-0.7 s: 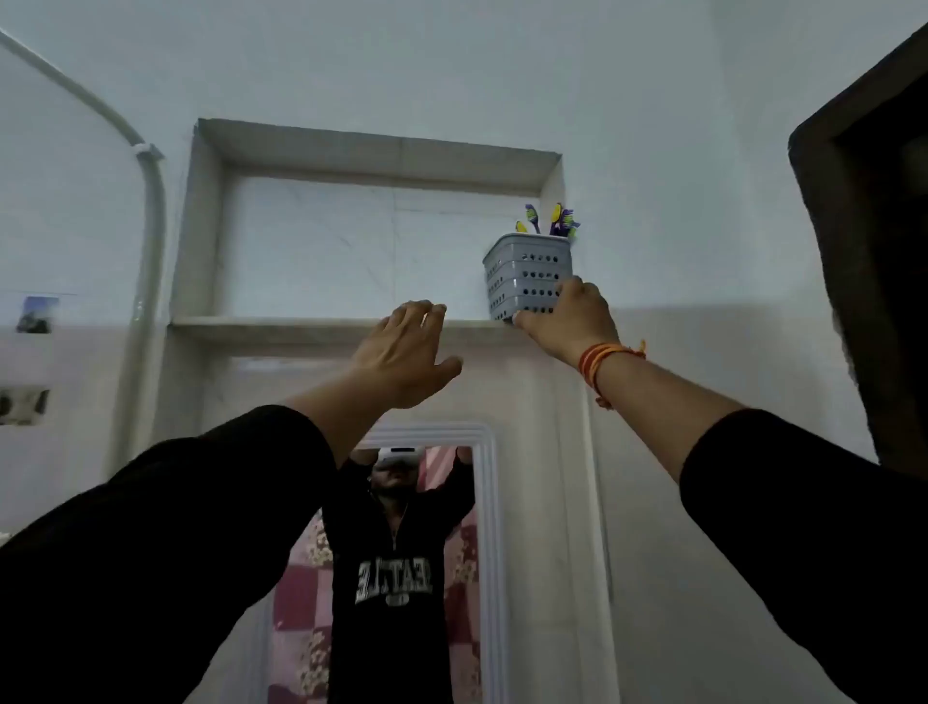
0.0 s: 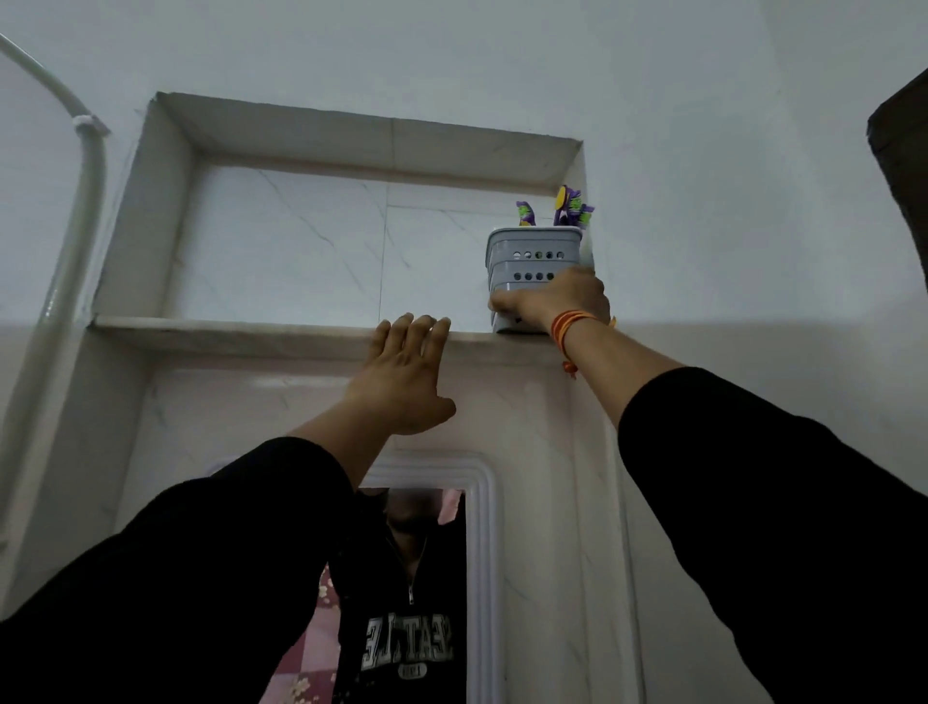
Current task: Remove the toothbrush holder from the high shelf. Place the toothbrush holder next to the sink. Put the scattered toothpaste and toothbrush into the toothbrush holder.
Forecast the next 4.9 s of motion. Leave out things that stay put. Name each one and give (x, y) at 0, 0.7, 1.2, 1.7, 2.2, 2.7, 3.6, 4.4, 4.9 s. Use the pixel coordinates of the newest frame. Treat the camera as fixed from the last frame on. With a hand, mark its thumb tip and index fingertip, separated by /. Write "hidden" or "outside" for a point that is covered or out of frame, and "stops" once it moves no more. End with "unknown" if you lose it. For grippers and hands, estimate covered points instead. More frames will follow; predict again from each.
gray toothbrush holder with brushes: (536, 276) (472, 483) outside outside outside outside outside outside outside
left hand: (450, 399)/(442, 316) (359, 543)/(376, 512) outside outside outside outside outside outside outside
right hand: (487, 297)/(558, 281) (412, 535)/(550, 475) outside unknown

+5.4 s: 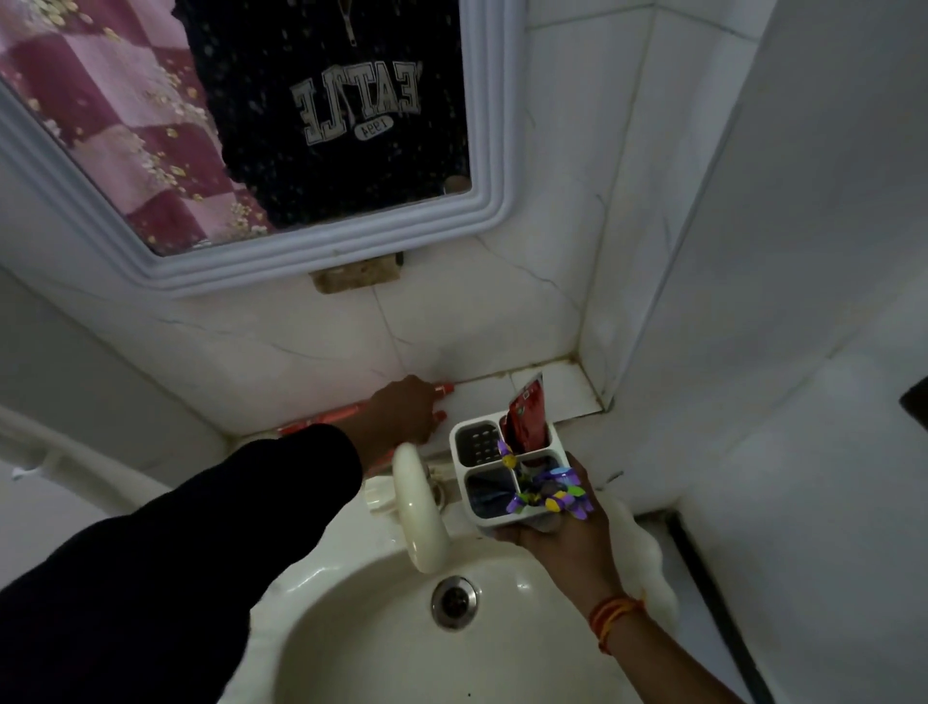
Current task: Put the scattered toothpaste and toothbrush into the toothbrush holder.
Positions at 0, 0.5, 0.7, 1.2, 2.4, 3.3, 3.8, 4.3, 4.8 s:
slim red toothpaste packet: (410, 438) (471, 456) (505, 496) (504, 494) (500, 499) (488, 505) stops
slim red toothpaste packet: (365, 436) (365, 436) (365, 436) (365, 436) (472, 485) (482, 502) stops
slim red toothpaste packet: (417, 398) (417, 398) (417, 398) (417, 398) hidden (465, 412) (467, 446) stops
slim red toothpaste packet: (316, 421) (316, 421) (316, 421) (316, 421) (316, 421) (316, 421) (369, 406) (405, 395) (474, 441)
left hand: (443, 414)/(449, 385) (516, 414)/(499, 404) (513, 477)/(481, 450) (453, 390)/(453, 395) (480, 464)/(464, 463) (464, 424)/(459, 399) (376, 419)/(378, 404) (411, 406)/(417, 391) (515, 411)/(471, 419)
right hand: (505, 543)/(526, 474) (505, 542)/(533, 472) (516, 526)/(533, 476) (493, 537)/(533, 464) (504, 538)/(526, 488) (501, 541)/(529, 476) (495, 539)/(530, 472) stops

